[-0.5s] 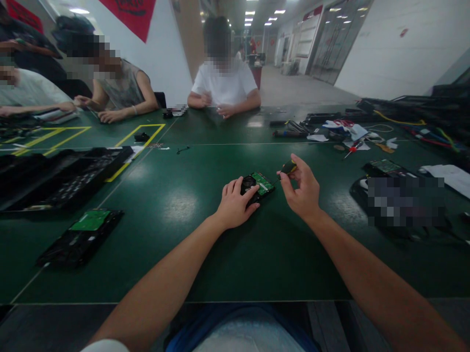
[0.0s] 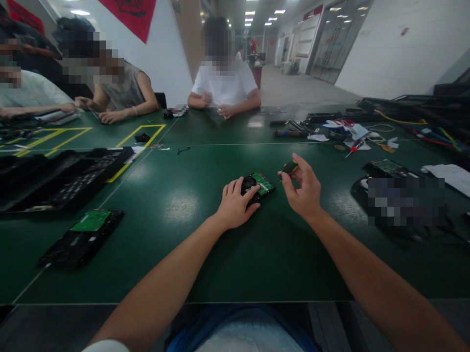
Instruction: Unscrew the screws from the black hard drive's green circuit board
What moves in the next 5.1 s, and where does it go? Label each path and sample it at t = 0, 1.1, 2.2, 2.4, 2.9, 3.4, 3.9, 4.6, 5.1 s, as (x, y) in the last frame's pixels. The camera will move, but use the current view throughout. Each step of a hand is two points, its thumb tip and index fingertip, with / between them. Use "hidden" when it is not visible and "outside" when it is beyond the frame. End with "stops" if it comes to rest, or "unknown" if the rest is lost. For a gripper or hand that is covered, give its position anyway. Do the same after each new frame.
black hard drive with green circuit board: (255, 189) (256, 188) (250, 190) (250, 190) (250, 196) (255, 204) stops
left hand: (257, 204)/(259, 186) (257, 204)/(258, 186) (246, 204)/(255, 190) (246, 204)/(254, 189) (241, 185)/(239, 183) (239, 187)/(239, 182) (238, 191)/(250, 182) (258, 220)/(256, 190) (258, 229)/(255, 191)

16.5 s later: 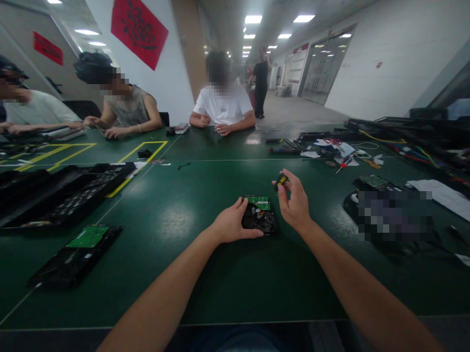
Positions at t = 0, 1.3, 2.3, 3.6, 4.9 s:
black and yellow screwdriver: (281, 182) (273, 174) stops
right hand: (280, 187)/(283, 170) (273, 171)/(270, 166) (278, 168)/(275, 167) (273, 167)/(274, 166) (273, 168)/(273, 166)

